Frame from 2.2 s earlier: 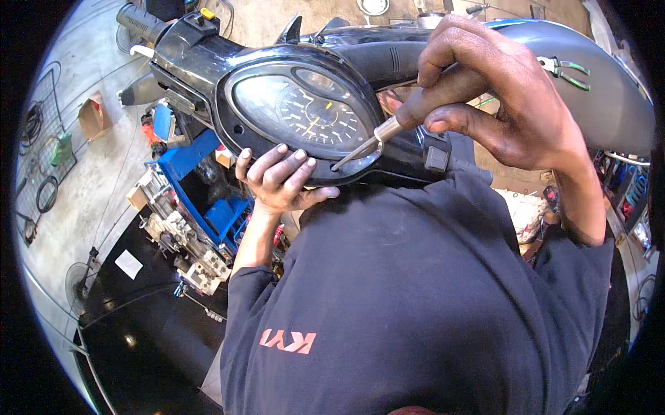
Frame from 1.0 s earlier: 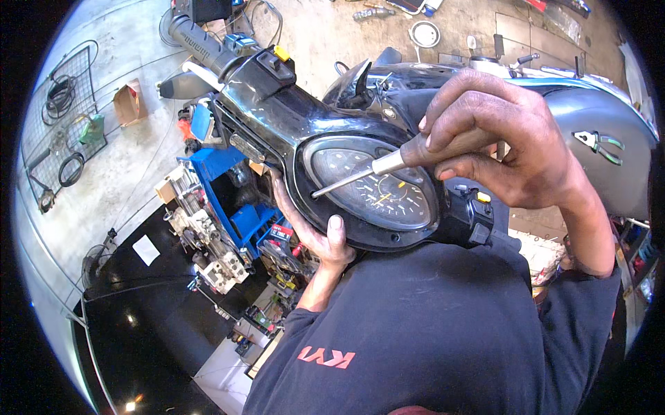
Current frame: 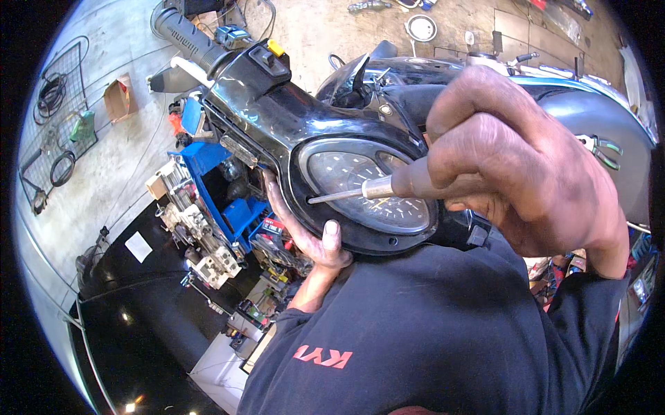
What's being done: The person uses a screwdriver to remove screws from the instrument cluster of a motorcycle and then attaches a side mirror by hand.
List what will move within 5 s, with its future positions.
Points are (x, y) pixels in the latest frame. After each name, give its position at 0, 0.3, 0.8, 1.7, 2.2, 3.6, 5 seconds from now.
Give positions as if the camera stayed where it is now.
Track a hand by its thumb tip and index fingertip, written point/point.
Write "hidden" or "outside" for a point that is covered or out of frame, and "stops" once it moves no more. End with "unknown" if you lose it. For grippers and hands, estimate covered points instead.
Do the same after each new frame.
screwdriver with dark handle: (403, 184) (407, 181) (399, 189) (407, 177) (402, 172) (400, 167) (408, 159)
left hand: (337, 221)/(263, 182) (338, 221)/(271, 178) (338, 219)/(284, 180) (339, 209)/(316, 180) (339, 211)/(316, 181) (342, 209)/(319, 180) (350, 206)/(326, 182)
right hand: (446, 222)/(424, 166) (449, 229)/(443, 153) (443, 216)/(438, 159) (441, 191)/(445, 137) (440, 184)/(444, 135) (439, 182)/(445, 119) (452, 158)/(454, 118)

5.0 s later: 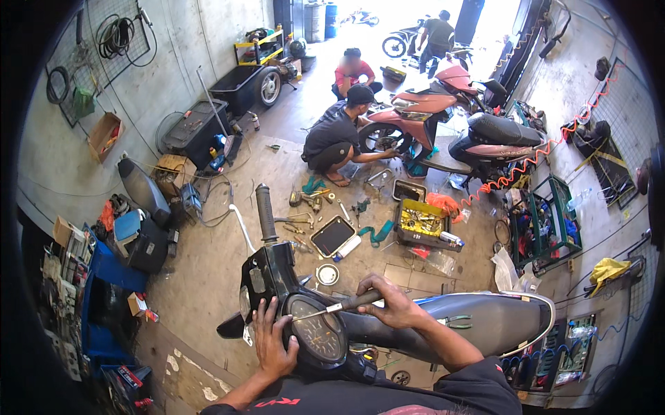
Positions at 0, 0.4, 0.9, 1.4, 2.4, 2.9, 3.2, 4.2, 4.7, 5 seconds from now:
screwdriver with dark handle: (341, 305) (343, 302) (348, 301) (351, 296) (434, 334) (456, 355) (424, 370) (441, 382) outside outside
left hand: (294, 338)/(289, 318) (293, 334)/(288, 309) (287, 332)/(277, 312) (262, 328)/(262, 319) (241, 328)/(250, 320) (244, 335)/(258, 325) (266, 353)/(276, 338) (300, 363)/(311, 355) (310, 352)/(326, 348) (331, 371)/(339, 363)
right hand: (358, 305)/(361, 289) (362, 306)/(365, 286) (361, 301)/(366, 284) (363, 301)/(370, 279) (457, 311)/(457, 294) (466, 329)/(467, 321) (404, 359)/(406, 349) (443, 366)/(450, 361) outside outside

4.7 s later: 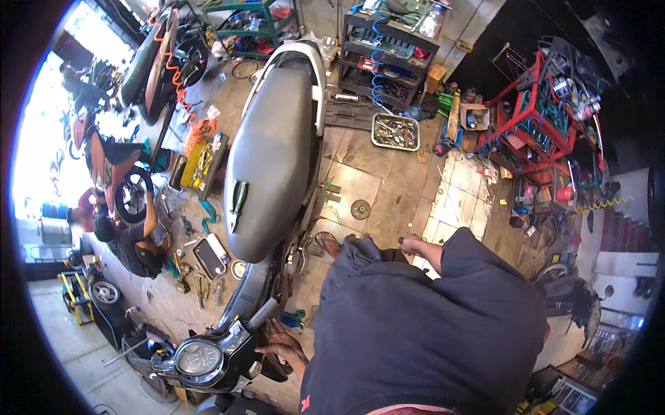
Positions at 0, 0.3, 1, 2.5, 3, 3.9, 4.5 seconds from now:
screwdriver with dark handle: (405, 247) (406, 230) (435, 88) hidden hidden hidden hidden
black side mirror with stem: hidden hidden (383, 13) (383, 13) (390, 18) (415, 173) (404, 312)
left hand: (256, 340)/(260, 321) (268, 334)/(271, 317) (343, 242)/(340, 246) (377, 206)/(372, 210) (401, 192)/(394, 202) (397, 181)/(379, 181) (400, 305)/(397, 308)
right hand: (403, 249)/(406, 248) (402, 234)/(396, 223) (433, 88)/(435, 86) (398, 23)/(400, 24) (408, 24)/(407, 18) (405, 177)/(392, 172) (395, 291)/(382, 299)

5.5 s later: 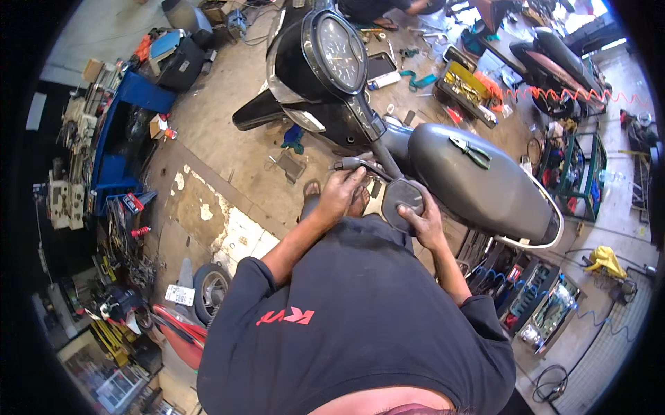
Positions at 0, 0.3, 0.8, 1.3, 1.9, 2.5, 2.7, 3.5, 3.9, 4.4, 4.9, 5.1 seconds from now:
black side mirror with stem: (395, 195) (398, 194) (424, 149) (419, 36) (422, 44) outside outside outside (358, 1) (327, 12) (313, 14) (313, 13)
left hand: (366, 169)/(375, 159) (346, 163)/(354, 159) (325, 93)/(328, 80) outside outside outside outside outside outside outside outside outside
right hand: (398, 210)/(404, 186) (397, 210)/(417, 186) (421, 169)/(450, 142) (405, 35)/(436, 21) (410, 44)/(443, 47) outside outside outside (342, 0)/outside (306, 21)/outside (288, 14)/outside (294, 10)/(272, 14)

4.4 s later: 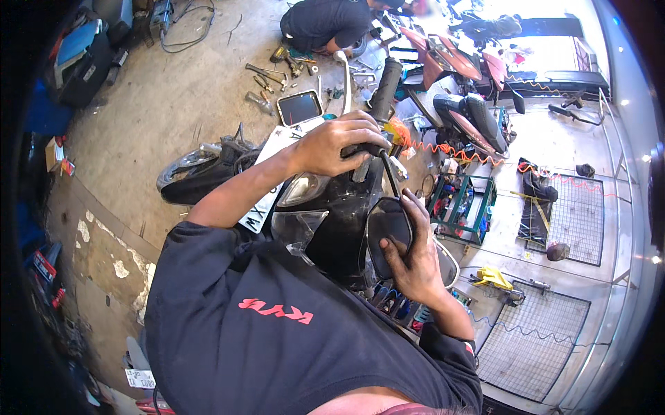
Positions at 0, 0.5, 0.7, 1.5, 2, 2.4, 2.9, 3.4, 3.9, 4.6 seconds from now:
black side mirror with stem: (392, 220) (379, 219) (377, 210) (323, 65) (423, 97) (440, 154) (394, 216) (391, 216) (304, 204) (433, 106)
left hand: (365, 154)/(386, 144) (371, 161)/(386, 147) (372, 157)/(387, 144) (363, 156)/(366, 137) (374, 154)/(367, 120) (374, 156)/(374, 134) (372, 156)/(376, 135) (373, 153)/(374, 134) (359, 147)/(365, 128) (372, 152)/(374, 126)
right hand: (381, 245)/(408, 195) (384, 258)/(386, 198) (391, 256)/(359, 244) (331, 92)/(321, 42) (435, 60)/(451, 53) (472, 152)/(483, 139) (385, 251)/(390, 219) (396, 232)/(396, 202) (330, 226)/(281, 195) (452, 86)/(472, 64)

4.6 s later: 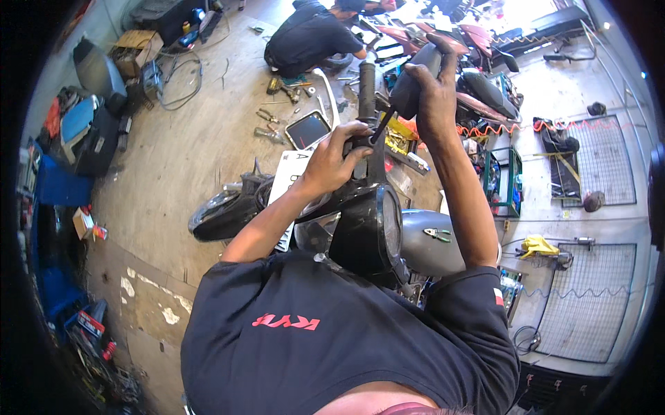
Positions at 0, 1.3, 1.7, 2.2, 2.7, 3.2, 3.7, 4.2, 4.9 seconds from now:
black side mirror with stem: (407, 91) (397, 206) (375, 214) (311, 117) (398, 79) (430, 128) (359, 221) (434, 146) (474, 184)
left hand: (368, 150)/(362, 127) (378, 152)/(346, 124) (375, 152)/(347, 128) (377, 155)/(352, 127) (380, 152)/(348, 121) (376, 151)/(350, 126) (372, 153)/(344, 127) (380, 162)/(358, 133) (405, 205)/(411, 183)
right hand: (415, 67)/(428, 39) (402, 263)/(400, 210) (399, 236)/(373, 224) (321, 152)/(284, 100) (394, 63)/(394, 53) (442, 127)/(462, 99) (383, 271)/(351, 250) (451, 157)/(459, 129) (503, 189)/(494, 172)

